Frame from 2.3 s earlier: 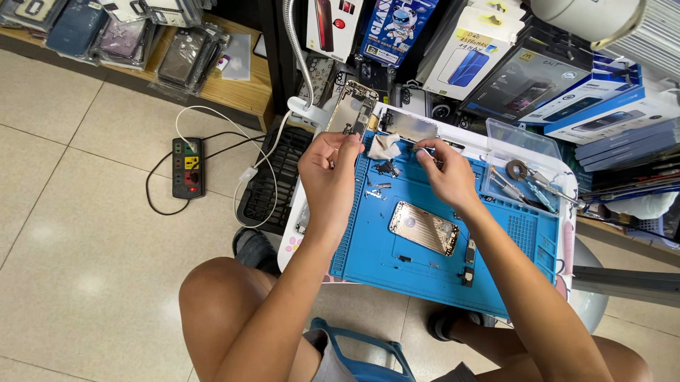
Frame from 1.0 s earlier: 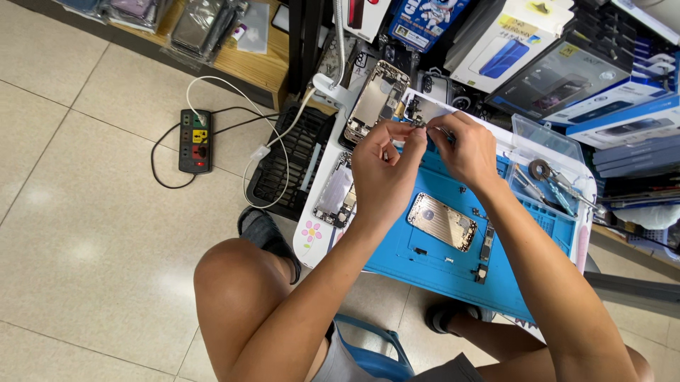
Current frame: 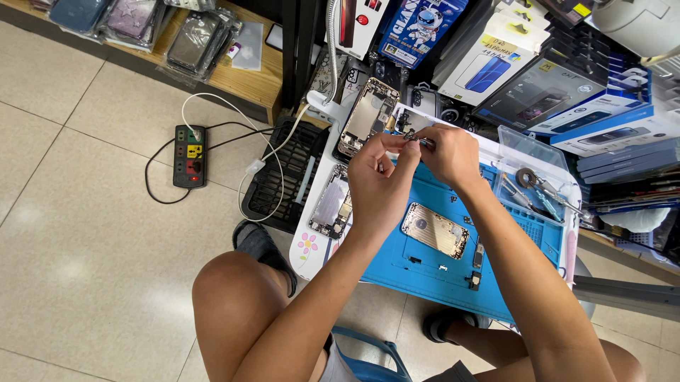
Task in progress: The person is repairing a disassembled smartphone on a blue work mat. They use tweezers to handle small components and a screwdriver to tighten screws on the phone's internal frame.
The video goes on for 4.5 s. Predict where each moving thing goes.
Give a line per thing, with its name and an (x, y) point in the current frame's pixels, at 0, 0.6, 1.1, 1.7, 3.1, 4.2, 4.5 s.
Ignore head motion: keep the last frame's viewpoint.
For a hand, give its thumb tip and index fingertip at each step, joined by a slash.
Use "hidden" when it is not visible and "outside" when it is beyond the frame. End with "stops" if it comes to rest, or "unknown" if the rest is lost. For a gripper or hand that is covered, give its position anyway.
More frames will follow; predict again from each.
dark curved tweezers: (425, 142) (480, 168) (549, 256) hidden (603, 271) stops
small black phone component: (410, 137) (439, 152) (498, 228) (487, 246) (499, 244) (494, 240) (493, 241)
tiny silver metal bracket: hidden hidden hidden hidden (472, 234) (488, 237) (487, 237)
left hand: (413, 145)/(412, 147) (441, 157)/(436, 161) (497, 230)/(498, 233) (482, 254)/(485, 254) (465, 237)/(479, 222) (483, 240)/(483, 224) (485, 239)/(484, 221)
right hand: (422, 146)/(417, 140) (449, 163)/(449, 160) (530, 257)/(525, 248) (519, 247)/(514, 245) (504, 242)/(500, 236) (501, 243)/(498, 235) (499, 242)/(495, 235)

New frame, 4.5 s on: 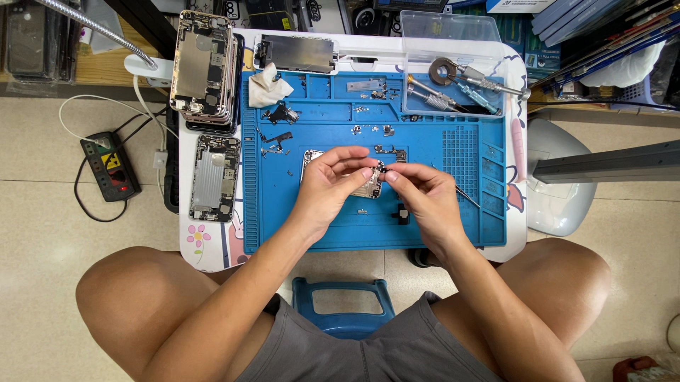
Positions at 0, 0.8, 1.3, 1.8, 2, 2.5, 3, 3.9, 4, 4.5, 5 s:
left hand: (373, 174)/(370, 151) (378, 178)/(383, 167) (375, 179)/(375, 165) (374, 179)/(376, 166) (377, 182)/(382, 168) (375, 173)/(374, 162) (378, 171)/(376, 159) (385, 178)/(379, 163) (388, 179)/(386, 167) (387, 185)/(387, 176) (385, 188)/(388, 176)
right hand: (384, 173)/(384, 165) (385, 179)/(382, 174) (388, 175)/(376, 172) (379, 179)/(375, 178) (384, 178)/(379, 181) (395, 171)/(387, 171) (387, 175)/(383, 171) (386, 176)/(384, 170) (386, 176)/(384, 172) (391, 184)/(389, 186) (395, 181)/(389, 187)

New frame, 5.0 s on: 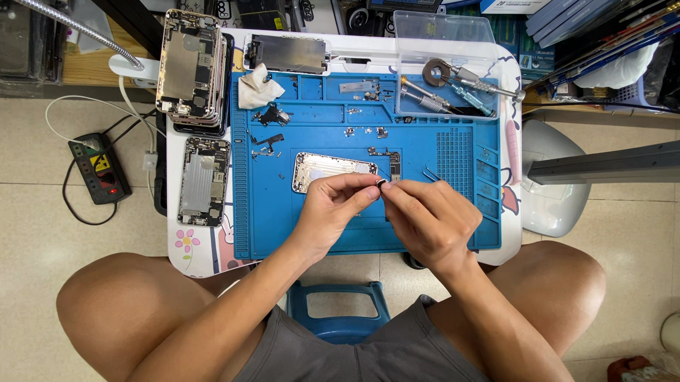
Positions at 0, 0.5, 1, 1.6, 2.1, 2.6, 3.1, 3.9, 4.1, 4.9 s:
small black phone component: (380, 184) (377, 183) (378, 185) (375, 187) (379, 189) (375, 192) stops
left hand: (378, 192)/(381, 179) (374, 187)/(377, 180) (374, 183)/(377, 178) (375, 188)/(371, 179) (379, 190)/(381, 184) (375, 193)/(376, 183) (374, 194)/(373, 185) (375, 194)/(370, 194) stops
right hand: (388, 186)/(381, 192) (387, 187)/(375, 188) (380, 188)/(379, 181) (378, 188)/(372, 183) (382, 189)/(376, 187) (381, 188)/(372, 186) (378, 188)/(371, 190) (378, 192)/(369, 191) (376, 193)/(367, 192) (372, 203)/(369, 197)

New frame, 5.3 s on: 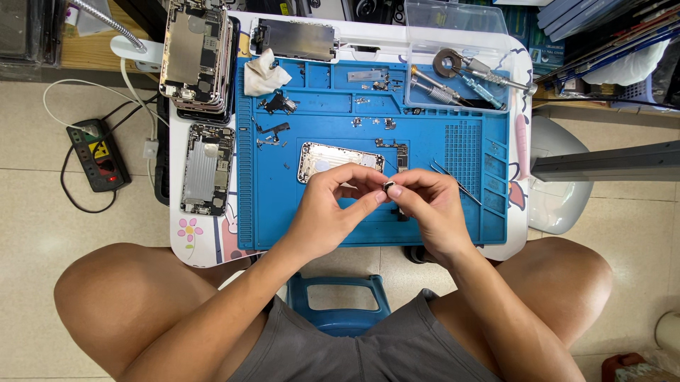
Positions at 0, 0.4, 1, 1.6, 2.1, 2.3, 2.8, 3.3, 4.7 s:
left hand: (387, 194)/(389, 180) (388, 190)/(386, 176) (382, 189)/(379, 184) (391, 193)/(386, 180) (386, 189)/(387, 182) (383, 188)/(385, 185) (379, 193)/(380, 193) (380, 195)/(383, 194) (385, 189)/(385, 182)
right hand: (388, 186)/(385, 184) (389, 185)/(383, 181) (381, 187)/(374, 188) (394, 189)/(386, 191) (388, 189)/(385, 188) (387, 187)/(382, 189) (393, 189)/(384, 196) (396, 199)/(390, 205) (394, 182)/(384, 184)

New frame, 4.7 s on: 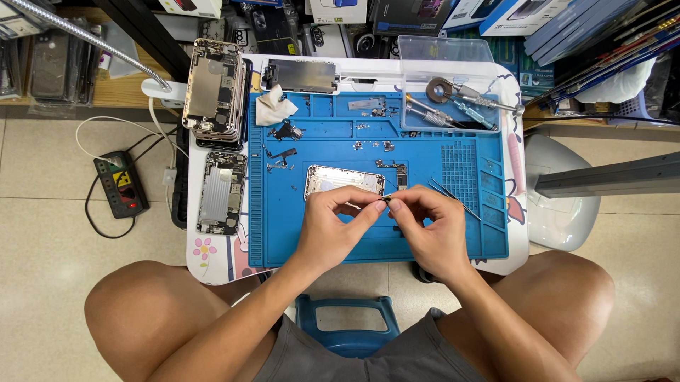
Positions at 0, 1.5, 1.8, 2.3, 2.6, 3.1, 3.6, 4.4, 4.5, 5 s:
small black phone component: (387, 199) (370, 218) (366, 228) (365, 233) (346, 230) (317, 225) (290, 221) stops
left hand: (384, 205)/(384, 199) (363, 222)/(363, 221) (359, 233)/(354, 236) (349, 238)/(350, 243) (342, 242)/(343, 246) (280, 213)/(283, 229) (284, 214)/(287, 216) (269, 200)/(271, 196) (272, 200)/(272, 195) (256, 203)/(269, 212)
right hand: (392, 199)/(383, 201) (368, 224)/(365, 222) (368, 232)/(361, 232) (362, 232)/(358, 238) (369, 223)/(365, 229) (457, 184)/(458, 186) (474, 199)/(471, 201) (446, 200)/(445, 192) stops

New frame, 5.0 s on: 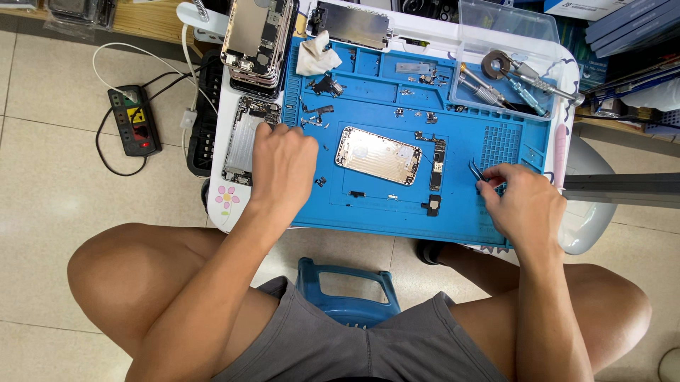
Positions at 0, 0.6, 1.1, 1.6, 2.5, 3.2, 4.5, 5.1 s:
left hand: (288, 157)/(300, 168) (284, 154)/(295, 167) (294, 146)/(296, 146) (337, 136)/(327, 145) (309, 151)/(302, 153) (284, 148)/(286, 136) (413, 173)/(410, 178) (394, 180)/(396, 149)
right hand: (483, 182)/(485, 176) (482, 185)/(487, 179) (484, 185)/(488, 181) (489, 185)/(493, 179) (421, 177)/(424, 169) (408, 182)/(411, 186) (419, 181)/(412, 172) (469, 163)/(468, 159)

